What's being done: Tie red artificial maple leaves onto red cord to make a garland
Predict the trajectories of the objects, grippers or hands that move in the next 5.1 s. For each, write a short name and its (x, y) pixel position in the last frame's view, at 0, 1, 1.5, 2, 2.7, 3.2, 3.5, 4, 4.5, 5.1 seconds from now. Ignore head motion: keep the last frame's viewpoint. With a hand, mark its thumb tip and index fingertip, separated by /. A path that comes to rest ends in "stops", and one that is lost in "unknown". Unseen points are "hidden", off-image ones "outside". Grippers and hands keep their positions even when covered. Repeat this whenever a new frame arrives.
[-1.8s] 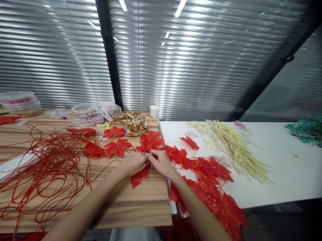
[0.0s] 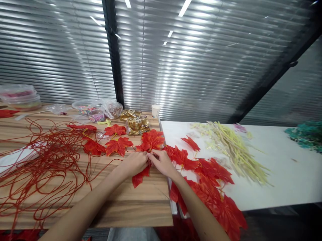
long thin red cord: (148, 155) (149, 153) (153, 150) (154, 150) (157, 150) (163, 154) (162, 160) (160, 160) (159, 158) (157, 157)
left hand: (147, 160)/(146, 162) (149, 158)/(147, 160) (152, 157)/(148, 159) (152, 154)/(150, 154) (152, 155)/(155, 152) (154, 160)/(159, 157) (157, 167)/(159, 163) (157, 166)/(151, 166) (156, 162)/(150, 162) (156, 163)/(152, 162)
right hand: (150, 154)/(153, 163) (151, 152)/(155, 162) (155, 147)/(159, 157) (155, 147)/(158, 158) (157, 144)/(158, 154) (170, 139)/(167, 147) (172, 138)/(168, 145) (162, 141)/(161, 151) (159, 144)/(159, 153) (156, 146)/(154, 150)

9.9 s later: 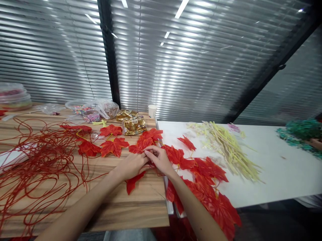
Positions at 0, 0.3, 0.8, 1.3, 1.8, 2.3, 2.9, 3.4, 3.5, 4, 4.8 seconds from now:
long thin red cord: (147, 155) (147, 155) (147, 155) (146, 155) (147, 154) (150, 152) (150, 149) (148, 149) stops
left hand: (150, 166)/(150, 162) (149, 165)/(150, 162) (148, 165)/(151, 162) (149, 166)/(150, 162) (148, 165)/(150, 163) (149, 163)/(152, 163) (147, 156)/(149, 155) (146, 153)/(149, 152) (145, 151)/(147, 153) (144, 149)/(144, 152) (145, 154)/(149, 153)
right hand: (147, 152)/(143, 152) (147, 152)/(143, 152) (147, 152)/(144, 151) (147, 152)/(143, 152) (147, 152)/(144, 152) (150, 148)/(147, 148) (154, 145)/(150, 145) (152, 146)/(148, 148) (151, 147)/(148, 148) (149, 148)/(146, 150) (148, 148)/(147, 153)

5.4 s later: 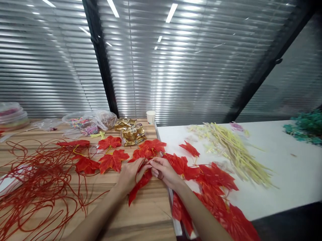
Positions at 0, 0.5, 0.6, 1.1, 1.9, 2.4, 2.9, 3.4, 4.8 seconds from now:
red artificial maple leaf sprig: (146, 159) (146, 159) (146, 158) (148, 159) (146, 163) (143, 167) (144, 165) (147, 158) (148, 160)
long thin red cord: (146, 163) (141, 162) (141, 160) (138, 156) (137, 162) (135, 160) (136, 158) (138, 160) (118, 146)
left hand: (147, 166)/(147, 165) (146, 164)/(145, 168) (146, 162)/(144, 169) (146, 159)/(144, 166) (147, 163)/(144, 169) (142, 155)/(141, 166) (146, 158)/(143, 163) (147, 162)/(148, 154) (120, 143)/(122, 145)
right hand: (151, 161)/(150, 166) (149, 161)/(147, 163) (149, 160)/(147, 162) (147, 164)/(146, 159) (148, 167)/(145, 167) (148, 164)/(144, 165) (146, 168)/(142, 168) (150, 161)/(147, 158) (164, 150)/(161, 145)

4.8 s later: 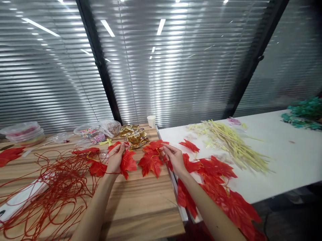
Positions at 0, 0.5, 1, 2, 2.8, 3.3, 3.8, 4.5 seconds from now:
long thin red cord: (126, 147) (114, 144) (125, 147) (145, 160) (130, 150) (132, 149) (138, 152) (149, 154)
left hand: (127, 144)/(129, 147) (117, 143)/(118, 144) (126, 146)/(129, 150) (145, 163)/(147, 161) (132, 153)/(131, 155) (132, 151)/(131, 156) (140, 152)/(140, 151) (150, 154)/(152, 150)
right hand: (165, 147)/(162, 144) (168, 147)/(167, 145) (160, 152)/(159, 147) (173, 144)/(171, 143) (176, 142)/(179, 146) (162, 149)/(161, 150) (156, 154)/(157, 157) (158, 154)/(158, 157)

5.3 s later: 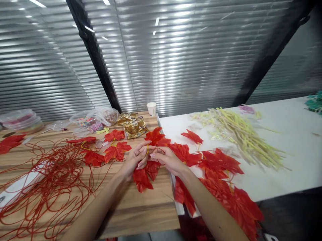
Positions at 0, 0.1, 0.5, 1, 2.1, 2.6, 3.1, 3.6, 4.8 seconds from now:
red artificial maple leaf sprig: (149, 159) (150, 160) (150, 160) (150, 159) (150, 163) (149, 163) (150, 163) (147, 167) (152, 151)
left hand: (149, 151)/(152, 142) (149, 151)/(152, 142) (149, 153)/(152, 143) (150, 151)/(150, 142) (150, 154)/(149, 150) (149, 153)/(150, 152) (149, 154)/(149, 154) (149, 157)/(148, 157) (145, 153)/(147, 148)
right hand: (151, 156)/(154, 159) (151, 156)/(154, 158) (151, 155)/(152, 157) (150, 154)/(151, 157) (150, 152)/(151, 154) (150, 152)/(152, 156) (150, 152)/(154, 158) (149, 157)/(152, 160) (162, 142)/(163, 141)

